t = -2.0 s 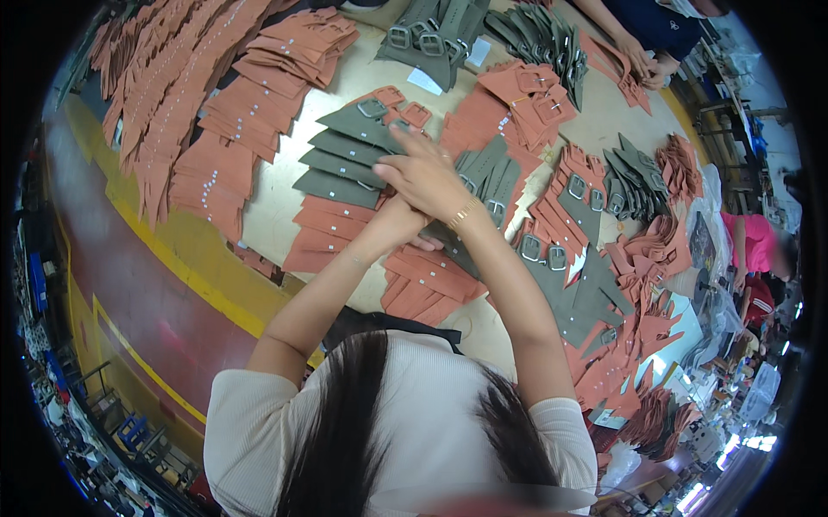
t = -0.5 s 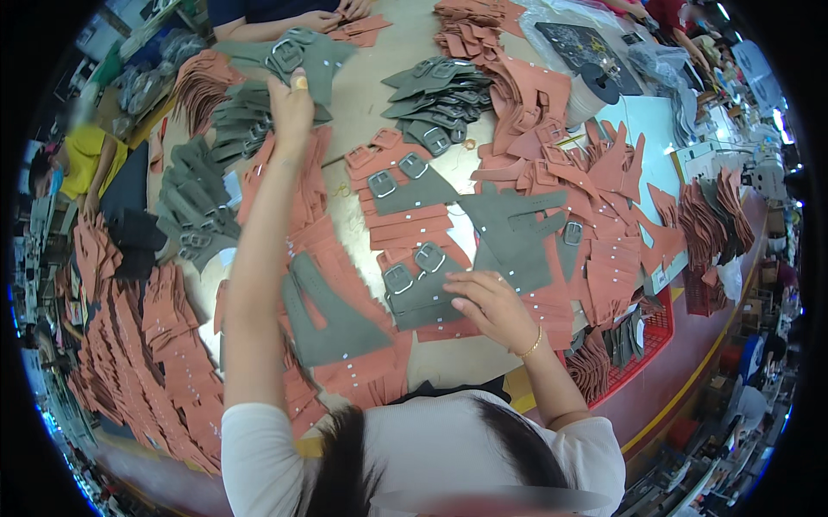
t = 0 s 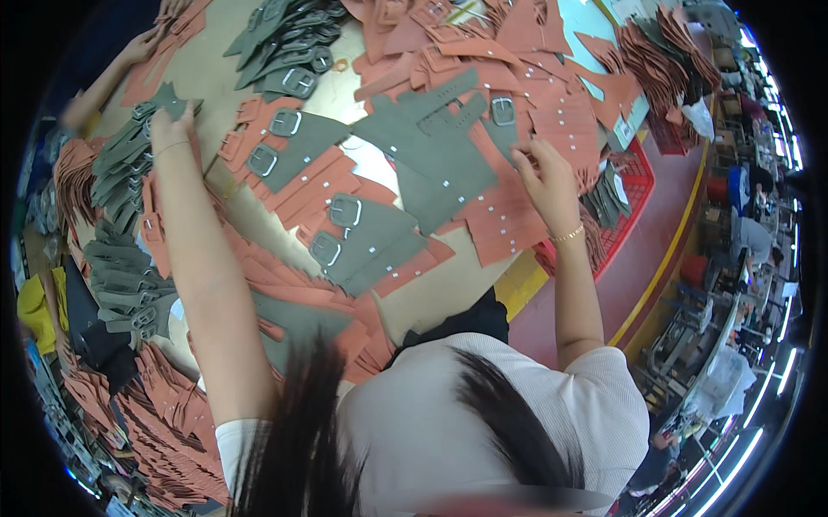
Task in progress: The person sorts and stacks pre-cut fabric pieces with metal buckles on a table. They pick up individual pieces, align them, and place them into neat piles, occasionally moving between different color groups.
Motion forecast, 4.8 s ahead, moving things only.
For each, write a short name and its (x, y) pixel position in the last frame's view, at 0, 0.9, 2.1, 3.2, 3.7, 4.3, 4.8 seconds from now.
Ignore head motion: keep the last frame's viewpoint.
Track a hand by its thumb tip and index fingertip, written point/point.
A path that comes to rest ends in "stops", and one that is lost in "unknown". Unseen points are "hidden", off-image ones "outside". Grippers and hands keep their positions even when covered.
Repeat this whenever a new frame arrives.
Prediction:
green two-strap fabric piece: (298, 326) (296, 321) (252, 377) (212, 415) (216, 414) (221, 401) (295, 325)
green two-strap fabric piece: (427, 145) (409, 170) (351, 224) (303, 350) (307, 352) (304, 354) (443, 278)
left hand: (161, 105)/(164, 98) (298, 355)/(269, 348) (224, 418)/(217, 410) (229, 444)/(215, 437) (230, 440)/(219, 435) (233, 429)/(221, 421) (283, 343)/(275, 348)
right hand: (515, 157)/(518, 155) (493, 152)/(507, 154) (375, 214)/(371, 186) (354, 347)/(347, 344) (354, 341)/(341, 341) (351, 350)/(340, 346) (465, 293)/(474, 276)

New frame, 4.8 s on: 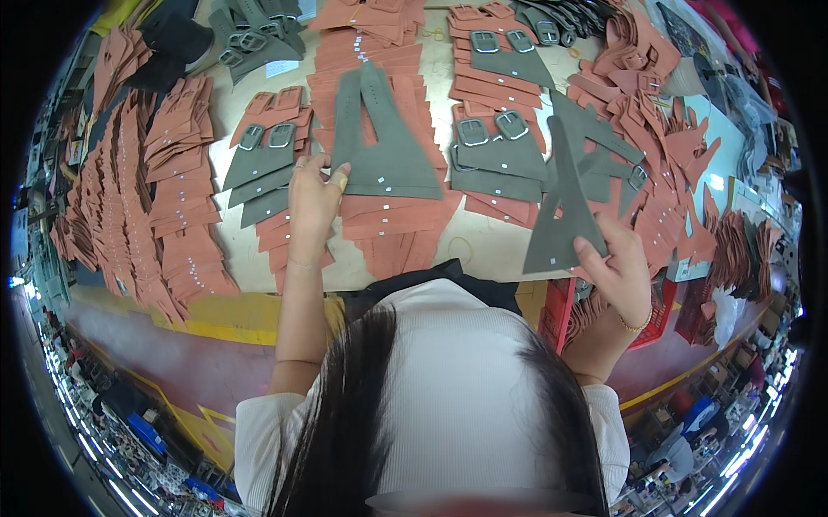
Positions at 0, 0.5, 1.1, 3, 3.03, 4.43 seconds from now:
green two-strap fabric piece: (382, 162) (375, 158) (367, 153) hidden hidden hidden
green two-strap fabric piece: (564, 220) (420, 167) (160, 112) (371, 159) (373, 159) hidden
green two-strap fabric piece: (577, 179) (577, 179) (577, 179) (577, 179) (575, 168) (373, 157)
left hand: (347, 169)/(332, 168) (354, 159)/(341, 150) (133, 179)/(114, 157) (323, 166)/(330, 171) (326, 166)/(333, 170) (283, 179)/(335, 167)
right hand: (578, 239)/(588, 235) (512, 167)/(489, 150) (394, 173)/(399, 159) (585, 168)/(603, 167) (587, 173)/(606, 172) (508, 226)/(510, 202)

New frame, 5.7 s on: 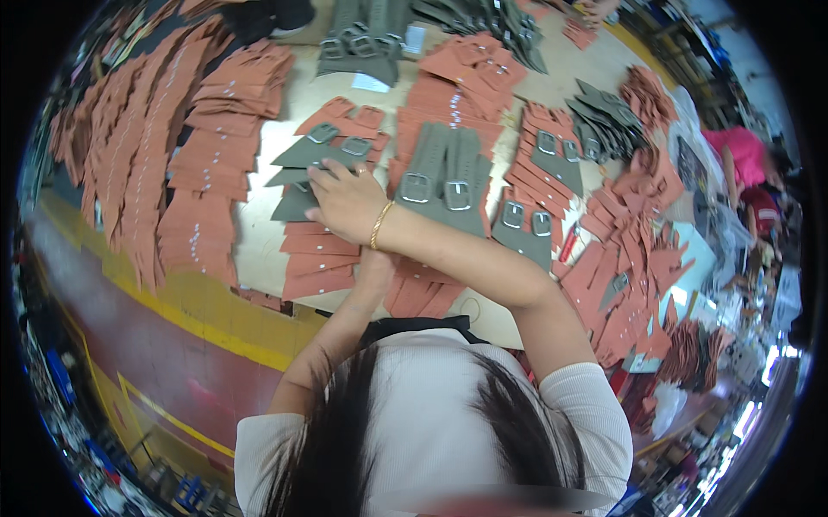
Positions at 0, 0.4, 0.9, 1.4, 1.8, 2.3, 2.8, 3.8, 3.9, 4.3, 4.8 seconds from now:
green piece with two buckles: (437, 207) (422, 212) (426, 237) (549, 27) hidden hidden hidden hidden hidden hidden hidden
green piece with two buckles: (524, 235) (524, 235) (524, 235) (524, 235) (524, 235) (524, 235) (522, 235) (434, 202) (446, 201) (437, 202) (436, 209)
green piece with two buckles: (300, 178) (446, 121) (445, 204) (563, 15) hidden hidden hidden hidden hidden hidden hidden
green piece with two buckles: (295, 207) (295, 207) (295, 207) (295, 207) (295, 207) (295, 207) (295, 207) (295, 207) (295, 207) (309, 195) (490, 142)
bunch of green two-strap pieces: hidden hidden hidden (449, 213) (449, 213) (449, 213) (427, 204) (453, 157) (452, 159) (451, 162) (436, 166)
left hand: (376, 215)/(392, 206) (363, 161)/(413, 196) (434, 192)/(426, 182) (563, 41)/(546, 24) (538, 34)/(520, 28) (485, 113)/(481, 102) (391, 228)/(373, 196) (419, 197)/(415, 201) (427, 211)/(413, 194) (417, 209)/(411, 203) (389, 163)/(417, 193)
right hand: (311, 215)/(321, 181) (456, 208)/(452, 170) (476, 257)/(466, 233) (576, 257)/(564, 245) (581, 270)/(578, 261) (529, 255)/(549, 237) (534, 249)/(548, 244) (421, 192)/(420, 169) (350, 206)/(343, 188) (290, 210)/(290, 199) (469, 194)/(476, 179)

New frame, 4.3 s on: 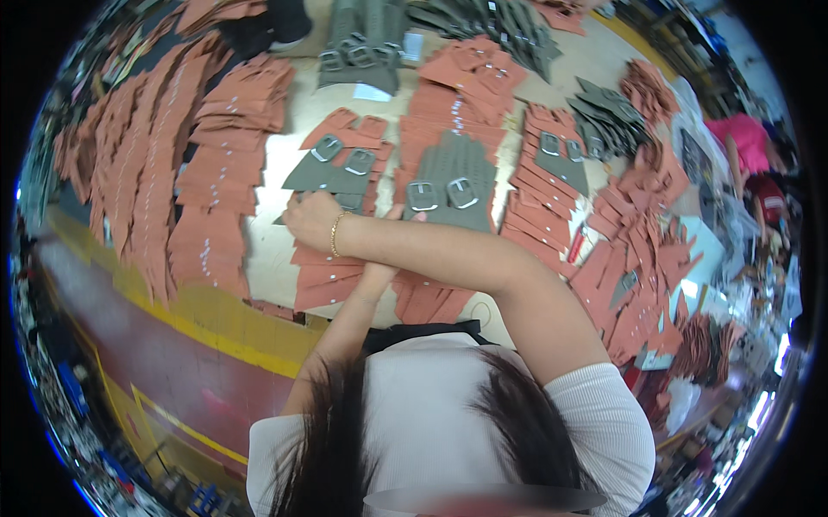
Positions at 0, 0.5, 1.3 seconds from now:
green piece with two buckles: (444, 209) (444, 217) (578, 46)
green piece with two buckles: (317, 207) (489, 148) (575, 29)
bunch of green two-strap pieces: (455, 168) (441, 173) (568, 19)
left hand: (424, 217)/(417, 211) (394, 173)/(423, 201) (571, 50)/(557, 30)
right hand: (298, 223)/(298, 212) (474, 201)/(480, 186) (566, 248)/(565, 241)

